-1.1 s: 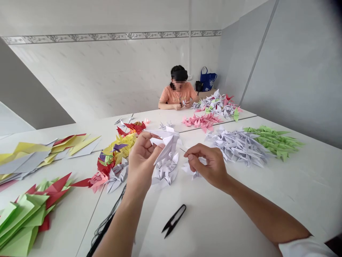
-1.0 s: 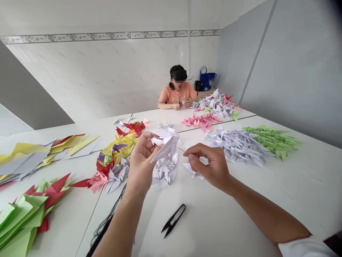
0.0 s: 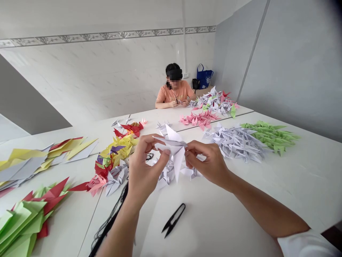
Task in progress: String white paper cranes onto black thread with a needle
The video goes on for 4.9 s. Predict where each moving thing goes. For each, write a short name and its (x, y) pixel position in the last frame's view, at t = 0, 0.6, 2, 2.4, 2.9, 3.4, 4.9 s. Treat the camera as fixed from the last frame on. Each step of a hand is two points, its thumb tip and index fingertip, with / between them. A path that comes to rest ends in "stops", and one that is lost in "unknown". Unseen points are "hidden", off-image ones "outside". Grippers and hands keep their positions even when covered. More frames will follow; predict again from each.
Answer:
white paper crane: (174, 147) (184, 156) (178, 158) (174, 163) (176, 163) (182, 168) (179, 167)
black thread strung with cranes: hidden hidden hidden hidden (170, 155) (167, 153) (180, 158)
sewing needle: (184, 146) hidden hidden (167, 157) (160, 150) (148, 146) (170, 153)
left hand: (166, 150)/(162, 143) (172, 160)/(175, 161) (167, 158)/(171, 161) (165, 160)/(169, 161) (153, 149)/(152, 152) (140, 146)/(141, 149) (166, 150)/(166, 155)
right hand: (186, 154)/(182, 156) (183, 160)/(187, 159) (187, 159)/(177, 156) (179, 167)/(178, 165) (181, 163)/(181, 162) (186, 167)/(187, 166) (190, 147)/(191, 152)

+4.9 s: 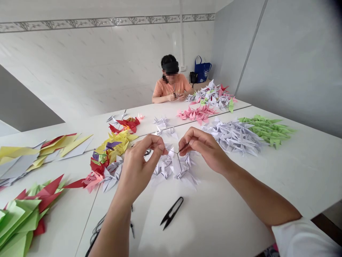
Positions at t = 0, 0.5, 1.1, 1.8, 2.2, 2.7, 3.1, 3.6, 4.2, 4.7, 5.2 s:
white paper crane: (176, 163) (177, 185) (179, 171) (185, 88) (204, 168) (205, 170) (211, 171) (215, 173) (221, 153) stops
black thread strung with cranes: (177, 153) (174, 175) (170, 150) (195, 80) (215, 179) (226, 188) (241, 208) (238, 178) stops
sewing needle: (166, 148) (152, 139) (132, 139) (148, 145) hidden hidden hidden hidden hidden hidden hidden
pile of white paper cranes: (234, 136) (234, 136) (234, 136) (234, 136) (234, 136) (234, 136) (234, 136) (235, 134) (245, 126) stops
left hand: (162, 145)/(162, 151) (146, 133)/(147, 138) (123, 135)/(117, 142) (144, 136)/(141, 144) (189, 157)/(189, 161) (192, 154)/(192, 156) (194, 154)/(192, 155) (204, 167)/(205, 169) (213, 148)/(214, 149) (216, 142)/(217, 143) (213, 147)/(213, 147)
right hand: (187, 142)/(188, 147) (172, 168)/(174, 172) (172, 142)/(171, 149) (199, 81)/(209, 90) (221, 177)/(225, 186) (234, 194)/(239, 204) (263, 227)/(260, 228) (212, 148)/(205, 142) (229, 132)/(223, 127) (247, 161)/(239, 152) (293, 163)/(289, 154)

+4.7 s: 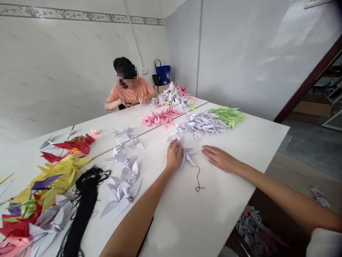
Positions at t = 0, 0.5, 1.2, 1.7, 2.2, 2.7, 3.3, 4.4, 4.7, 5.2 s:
white paper crane: (188, 155) (187, 155) (191, 147) (194, 147) (195, 153) stops
black thread strung with cranes: (198, 179) (198, 179) (198, 179) (226, 161) (228, 164) stops
sewing needle: hidden hidden hidden hidden hidden (158, 213) (102, 169) hidden hidden hidden
left hand: (181, 146)/(182, 146) (179, 152)/(179, 152) (186, 149)/(185, 149) (184, 151)/(183, 151) (181, 177)/(178, 180) (151, 214)/(154, 212) (105, 181)/(97, 175) stops
right hand: (209, 157)/(203, 150) (241, 149)/(237, 142) (236, 171)/(230, 166) (248, 181)/(242, 170) (214, 208)/(205, 199) (160, 217)/(156, 218) (105, 171)/(103, 172) (92, 174)/(95, 168) (94, 173)/(98, 167) (96, 172)/(100, 167)

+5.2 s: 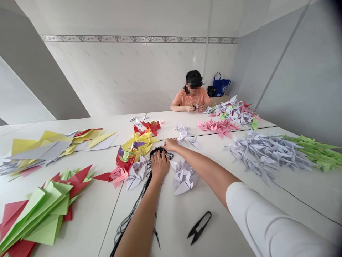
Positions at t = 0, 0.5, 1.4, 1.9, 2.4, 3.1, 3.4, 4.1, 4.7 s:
sewing needle: hidden hidden hidden hidden hidden hidden hidden (210, 154) (222, 148)
single black thread: hidden hidden (164, 131) (188, 103) (251, 136) (209, 146) (186, 163) (219, 178) (224, 173)
left hand: (168, 158)/(164, 151) (168, 158)/(164, 151) (168, 158)/(165, 151) (168, 158)/(164, 152) (204, 141)/(203, 133) (157, 130)/(163, 152) unknown
right hand: (163, 148)/(165, 145) (163, 148)/(165, 145) (166, 114)/(167, 116) (228, 34)/(230, 39) (270, 12)/(281, 32) (235, 137)/(237, 138) (219, 158)/(220, 157) (215, 159)/(213, 159) (223, 151)/(228, 158)

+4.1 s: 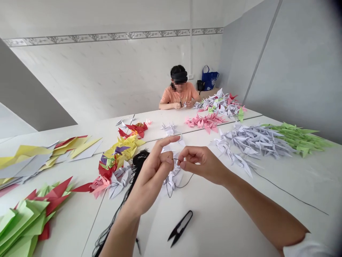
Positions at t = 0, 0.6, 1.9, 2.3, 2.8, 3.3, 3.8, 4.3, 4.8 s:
sewing needle: (176, 159) (187, 152) (188, 156) (189, 157) (186, 158) stops
single black thread: (181, 186) (188, 179) (184, 176) (184, 172) (178, 183) stops
left hand: (172, 156)/(177, 140) (181, 158)/(181, 165) (178, 157)/(180, 165) (178, 157)/(180, 165) (182, 157)/(182, 167) stops
right hand: (178, 166)/(180, 164) (187, 156)/(194, 162) (190, 158)/(193, 161) (190, 161)/(192, 165) (186, 162)/(190, 168) (187, 163)/(190, 168) stops

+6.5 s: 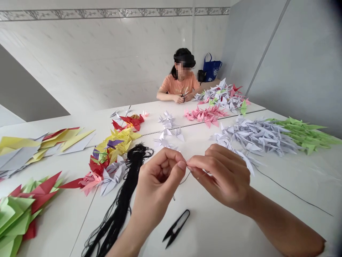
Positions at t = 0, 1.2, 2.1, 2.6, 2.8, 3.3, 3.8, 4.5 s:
left hand: (184, 157)/(182, 169) (181, 159)/(178, 171) stops

